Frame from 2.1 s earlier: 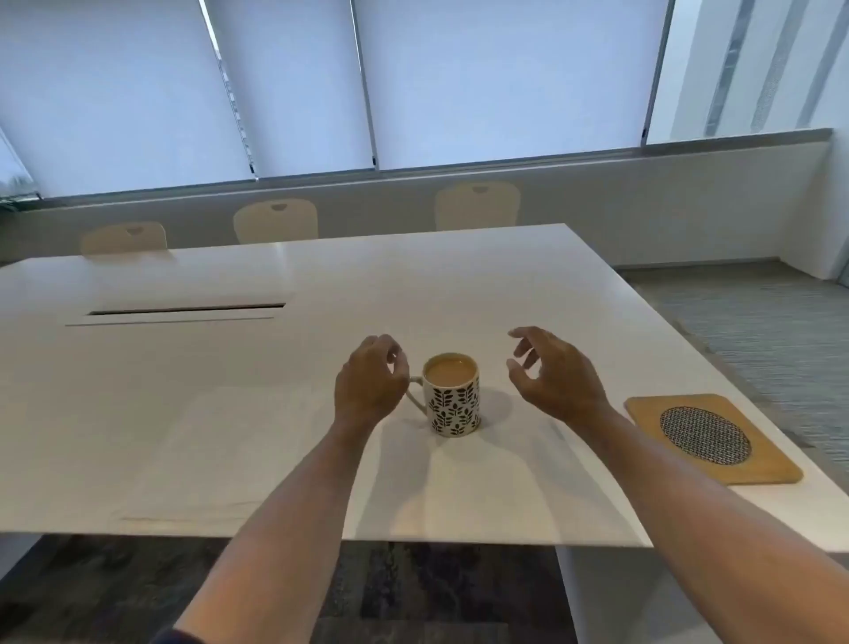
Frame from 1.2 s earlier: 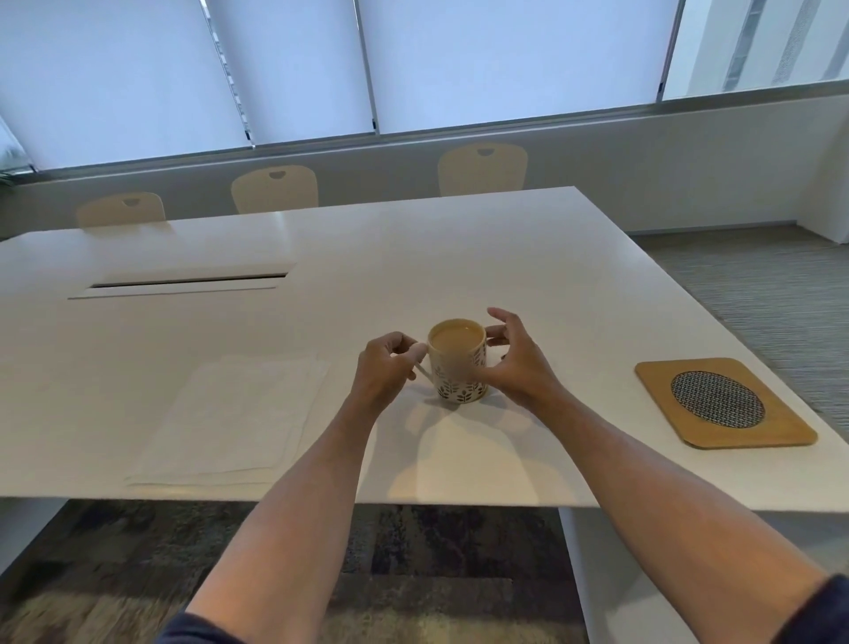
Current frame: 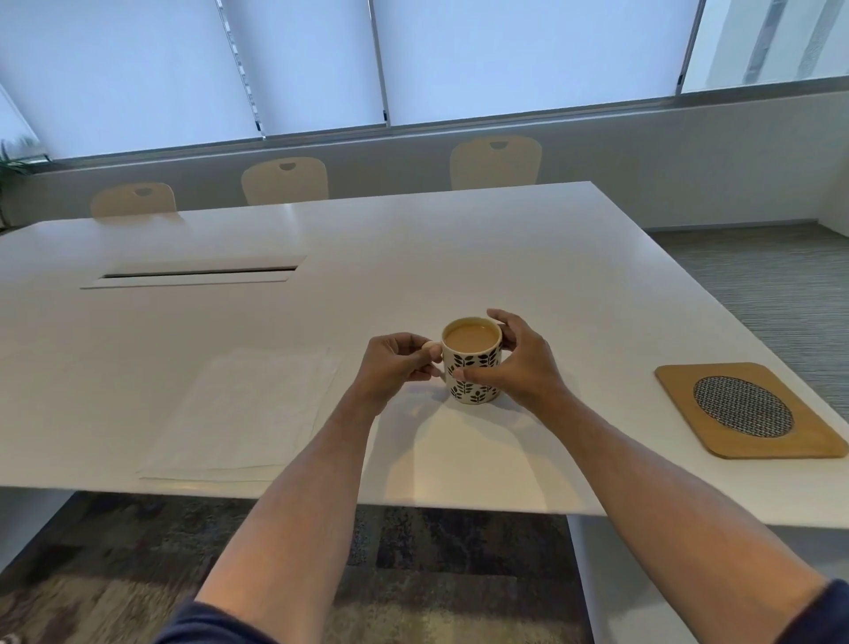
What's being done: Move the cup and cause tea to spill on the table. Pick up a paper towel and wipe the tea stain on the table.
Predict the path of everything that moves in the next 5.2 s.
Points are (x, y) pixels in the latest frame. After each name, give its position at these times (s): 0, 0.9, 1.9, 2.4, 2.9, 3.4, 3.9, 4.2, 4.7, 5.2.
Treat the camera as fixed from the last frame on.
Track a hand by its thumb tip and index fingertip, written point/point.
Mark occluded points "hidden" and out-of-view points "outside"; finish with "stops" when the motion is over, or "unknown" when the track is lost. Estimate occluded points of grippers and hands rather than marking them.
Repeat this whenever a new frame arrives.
white mug with black leaf pattern: (472, 361) (458, 326) (418, 301) (411, 301) (408, 302) (408, 301) (399, 303) stops
left hand: (439, 350)/(436, 354) (425, 315)/(424, 322) (389, 295)/(385, 302) (385, 297)/(383, 300) (380, 301)/(380, 301) (377, 296)/(375, 296) (334, 312)/(334, 312) (297, 338)/(294, 333) (248, 382)/(229, 367) (252, 387)/(204, 371)
right hand: (458, 377)/(489, 314) (443, 337)/(482, 270) (401, 309)/(442, 252) (396, 311)/(435, 255) (392, 310)/(432, 256) (393, 315)/(441, 259) (398, 297)/(405, 301) (331, 340)/(334, 341) (321, 357)/(320, 350) (299, 372)/(313, 355)

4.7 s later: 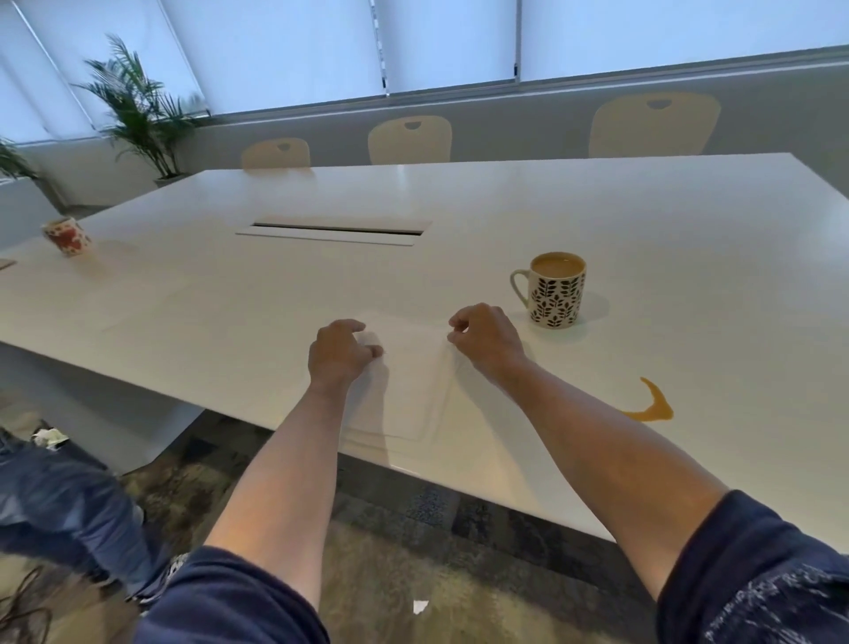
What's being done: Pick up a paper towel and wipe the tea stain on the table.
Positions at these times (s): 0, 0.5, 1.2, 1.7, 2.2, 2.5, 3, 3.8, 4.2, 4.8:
white paper towel: (395, 377) (395, 377) (394, 375) (403, 372) (406, 337) (451, 331) (497, 344) (607, 276) (649, 263) (622, 325)
left hand: (380, 347)/(363, 328) (382, 351)/(339, 328) (383, 352)/(356, 305) (381, 309)/(377, 306) (422, 269)/(389, 281) (471, 245)/(454, 260) (536, 263)/(524, 272) (602, 175)/(589, 177) (524, 251)/(512, 257) (520, 261)/(522, 281)
right hand: (455, 334)/(452, 325) (429, 345)/(443, 329) (428, 324)/(433, 325) (423, 295)/(426, 298) (469, 286)/(483, 264) (502, 279)/(496, 270) (525, 276)/(537, 259) (595, 226)/(601, 213) (663, 222)/(667, 200) (619, 258)/(621, 273)

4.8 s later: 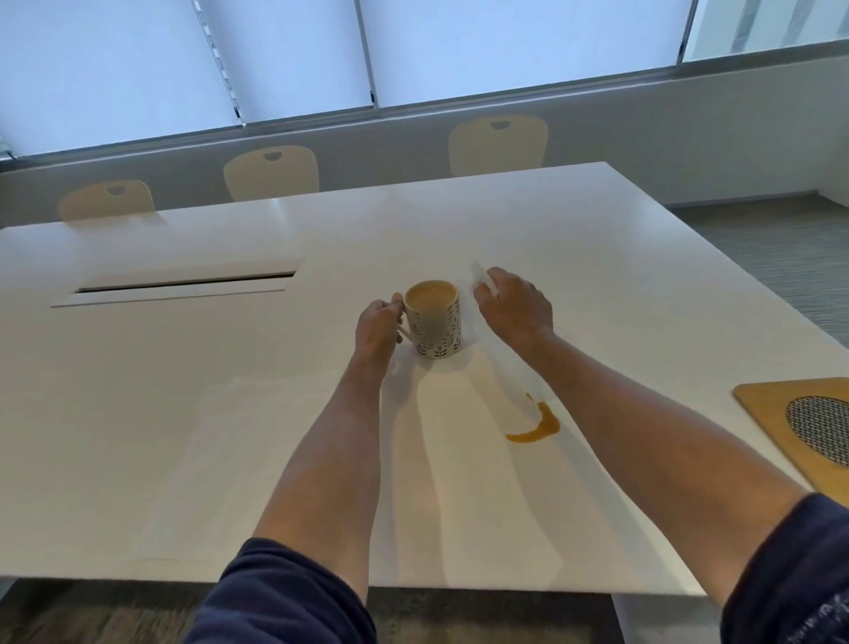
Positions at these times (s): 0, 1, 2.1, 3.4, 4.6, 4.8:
white mug with black leaf pattern: (434, 319) (432, 319) (435, 303) (419, 291) (410, 306) (408, 305)
white paper towel: (501, 345) (503, 343) (491, 357) (467, 375) (471, 394) (470, 390)
left hand: (394, 296)/(401, 316) (404, 293)/(407, 316) (408, 304)/(407, 299) (391, 294)/(389, 287) (382, 308)/(379, 302) (381, 307)/(377, 301)
right hand: (485, 281)/(490, 295) (481, 279)/(467, 281) (468, 283)/(455, 285) (451, 330)/(433, 314) (444, 361)/(422, 345) (441, 354)/(419, 340)

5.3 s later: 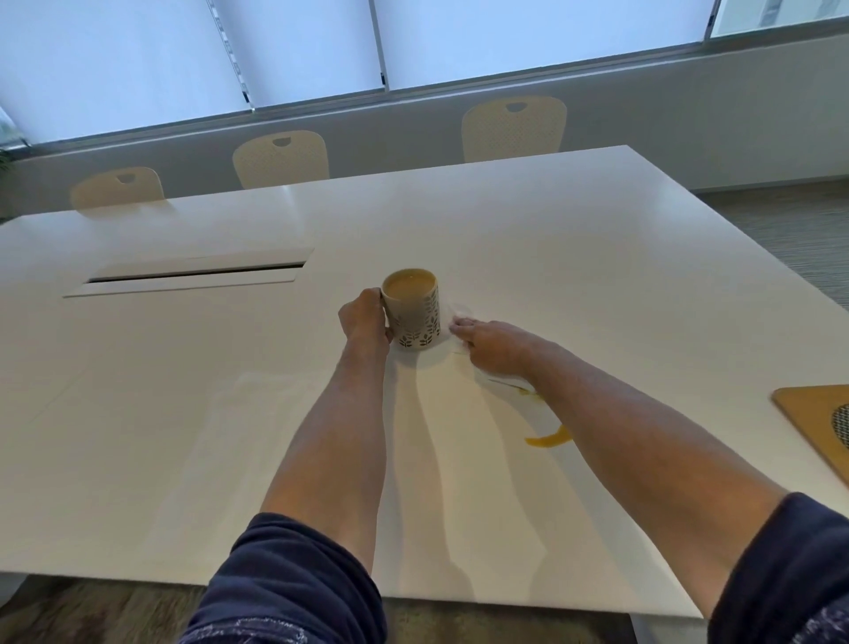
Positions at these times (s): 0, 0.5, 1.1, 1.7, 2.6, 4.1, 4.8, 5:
white mug with black leaf pattern: (413, 309) (419, 310) (430, 309) stops
white paper towel: (488, 376) (503, 380) (509, 384) (500, 377) (518, 380) (533, 390) (529, 394) (530, 399)
left hand: (385, 308)/(382, 304) (390, 310)/(386, 306) (401, 304)/(401, 310) (439, 316)/(426, 356) (466, 368)/(477, 364) (481, 384)/(499, 383) (482, 394)/(500, 395) (492, 397)/(507, 400)
right hand: (480, 345)/(452, 321) (497, 360)/(452, 361) (506, 368)/(460, 371) (510, 366)/(492, 350) (537, 387)/(539, 367) (557, 379)/(565, 357) (559, 379)/(526, 374) (558, 383)/(535, 387)

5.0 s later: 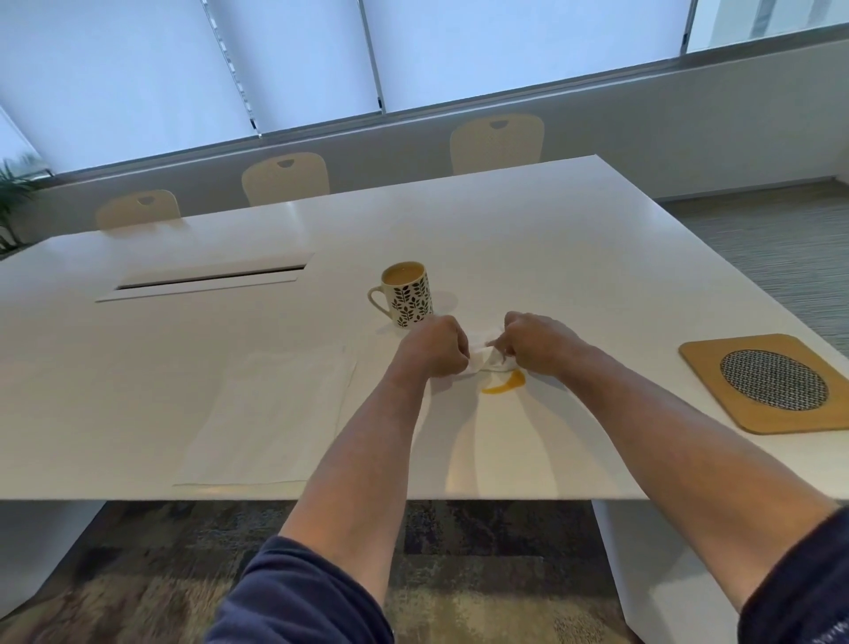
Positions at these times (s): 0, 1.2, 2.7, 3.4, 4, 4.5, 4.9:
white paper towel: (486, 360) (496, 371) (507, 373) (505, 373) (497, 371) (482, 370) (486, 373)
left hand: (453, 358)/(466, 360) (452, 380)/(467, 380) (477, 382)/(473, 355) (479, 375)/(470, 346) (481, 384)/(469, 346) (478, 389)/(467, 341) (487, 394)/(477, 346)
right hand: (509, 347)/(492, 353) (521, 358)/(510, 355) (532, 365)/(538, 347) (521, 384)/(549, 360) (522, 384)/(522, 350) (492, 366)/(492, 361) (507, 374)/(492, 382)

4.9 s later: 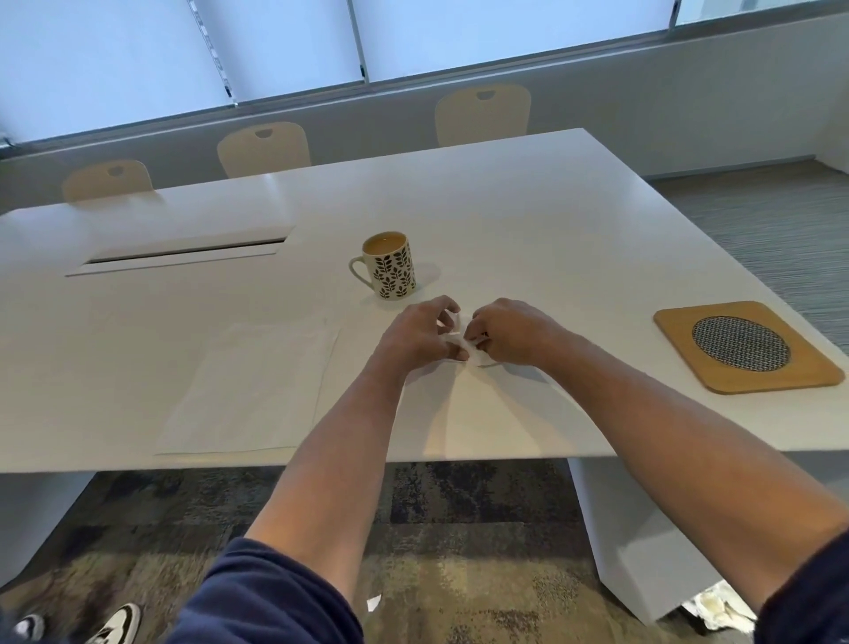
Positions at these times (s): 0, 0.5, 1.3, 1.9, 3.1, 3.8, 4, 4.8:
left hand: (467, 362)/(458, 315) (468, 362)/(455, 320) (442, 347)/(448, 325) (453, 351)/(453, 329) (470, 350)/(460, 343) (472, 351)/(466, 350) (469, 353)/(463, 350) (465, 349)/(470, 343)
right hand: (487, 342)/(472, 350) (495, 328)/(492, 330) (456, 342)/(458, 334) (486, 320)/(497, 315) (513, 355)/(503, 354) (495, 354)/(507, 348) (506, 341)/(502, 335) (493, 338)/(483, 349)

